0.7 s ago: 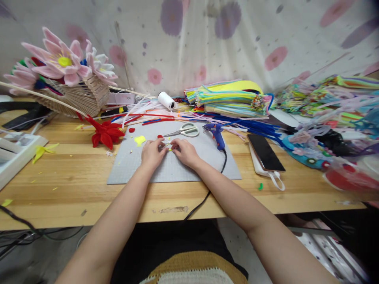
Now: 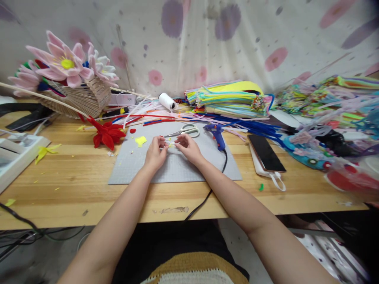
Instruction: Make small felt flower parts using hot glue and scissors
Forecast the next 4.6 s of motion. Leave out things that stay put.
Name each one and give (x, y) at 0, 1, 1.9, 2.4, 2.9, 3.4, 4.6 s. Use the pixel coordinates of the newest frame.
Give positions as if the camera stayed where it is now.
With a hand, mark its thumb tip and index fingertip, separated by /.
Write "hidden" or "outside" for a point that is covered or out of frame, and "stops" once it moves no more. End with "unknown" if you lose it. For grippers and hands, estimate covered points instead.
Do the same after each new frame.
left hand: (168, 147)/(165, 141) (177, 145)/(176, 147) stops

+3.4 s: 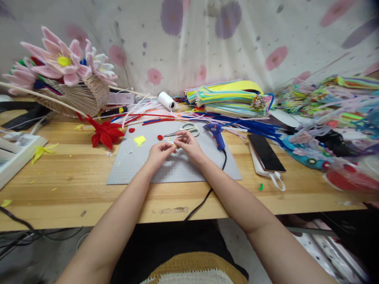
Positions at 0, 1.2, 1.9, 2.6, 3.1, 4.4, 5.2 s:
white-handled scissors: (184, 129) (184, 129) (184, 131) (185, 133) (175, 143) (177, 143) (178, 143)
small yellow felt strip: (175, 145) (172, 144) (168, 140) (155, 135) (156, 136) (159, 136) (159, 137)
left hand: (178, 146)/(176, 149) (178, 147)/(176, 150) (171, 141)/(170, 143) (159, 136)/(159, 138) (159, 136)/(159, 138) (161, 139)/(160, 140) (161, 140)/(161, 140)
right hand: (174, 142)/(177, 135) (173, 143)/(176, 138) (188, 131)/(184, 127) (187, 139)/(188, 136) (172, 151)/(180, 151) (175, 151)/(185, 152) (176, 152)/(184, 151)

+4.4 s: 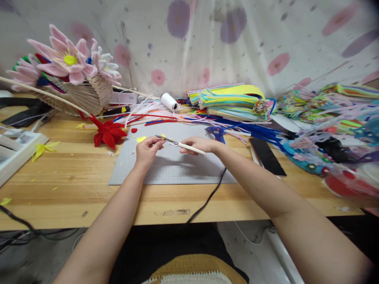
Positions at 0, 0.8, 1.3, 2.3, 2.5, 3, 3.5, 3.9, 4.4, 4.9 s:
white-handled scissors: (181, 145) (182, 145) (182, 145) (180, 146) (174, 143) (141, 150) (154, 141) (191, 136) stops
small yellow felt strip: (163, 137) (163, 138) (164, 138) (161, 138) (155, 136) (122, 143) (122, 146) hidden hidden hidden
left hand: (165, 141)/(164, 141) (165, 142)/(164, 142) (166, 142)/(164, 142) (163, 142)/(162, 141) (157, 140)/(155, 139) (125, 147)/(122, 148) (124, 150)/(120, 150) (146, 148)/(142, 146) (159, 141)/(158, 142) (171, 138)/(170, 139)
right hand: (178, 153)/(188, 153) (180, 154)/(186, 153) (181, 153)/(189, 153) (177, 154)/(186, 153) (169, 151)/(180, 151) (136, 159)/(150, 157) (147, 146)/(158, 148) (192, 141)/(196, 137) (194, 138)/(196, 135) (194, 138)/(196, 135)

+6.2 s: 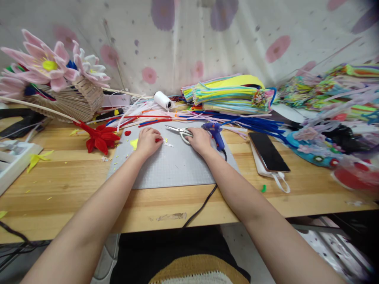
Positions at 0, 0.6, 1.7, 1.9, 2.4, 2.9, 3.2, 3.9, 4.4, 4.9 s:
left hand: (162, 141)/(163, 141) (161, 137)/(164, 136) (155, 140)/(154, 142) (165, 148)/(164, 146) (163, 153)/(168, 140) (160, 152)/(159, 131) (159, 148)/(158, 134) (150, 149)/(148, 135) (147, 147)/(141, 136) (155, 138)/(151, 136)
right hand: (186, 136)/(186, 130) (180, 133)/(177, 133) (176, 145)/(172, 139) (176, 144)/(171, 139) (176, 145)/(171, 139) (175, 150)/(174, 143) (177, 153)/(170, 147) (174, 143)/(170, 139) (153, 148)/(149, 139) (157, 138)/(160, 131)

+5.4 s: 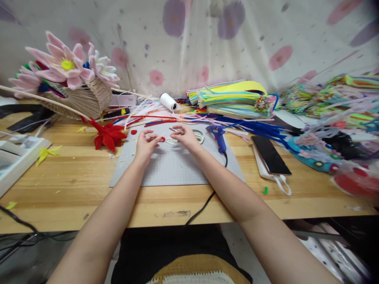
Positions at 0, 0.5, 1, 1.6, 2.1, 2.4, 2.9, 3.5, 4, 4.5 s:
left hand: (161, 137)/(152, 132) (164, 133)/(164, 123) (161, 136)/(168, 127) (158, 135)/(159, 125) (162, 133)/(163, 121) (164, 133)/(167, 117) (161, 135)/(164, 121) (165, 136)/(162, 108) (162, 127)/(159, 114) (159, 125)/(156, 117)
right hand: (170, 136)/(171, 129) (174, 143)/(170, 134) (175, 146)/(171, 135) (179, 138)/(177, 134) (182, 138)/(178, 133) (182, 139)/(177, 134) (182, 139)/(178, 135) (182, 140)/(177, 136) (182, 140)/(177, 136) (183, 136)/(179, 134)

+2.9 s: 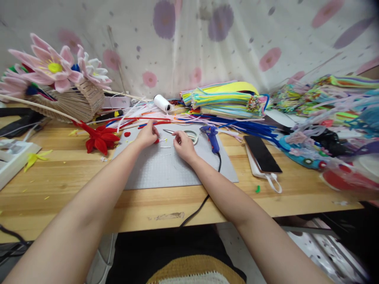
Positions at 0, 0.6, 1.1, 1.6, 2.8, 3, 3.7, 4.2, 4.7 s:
left hand: (155, 137)/(158, 123) (159, 138)/(155, 110) (156, 129)/(152, 116) (153, 127)/(150, 119) (133, 147)/(127, 135) (134, 146)/(132, 137) (164, 154)/(167, 148) (165, 152)/(164, 147) (168, 155)/(166, 147)
right hand: (176, 141)/(172, 136) (176, 141)/(171, 137) (176, 142)/(171, 138) (176, 138)/(173, 136) (192, 146)/(192, 143) (188, 146)/(187, 145) (192, 146)/(194, 147) (168, 155)/(170, 145) (170, 150)/(173, 144)

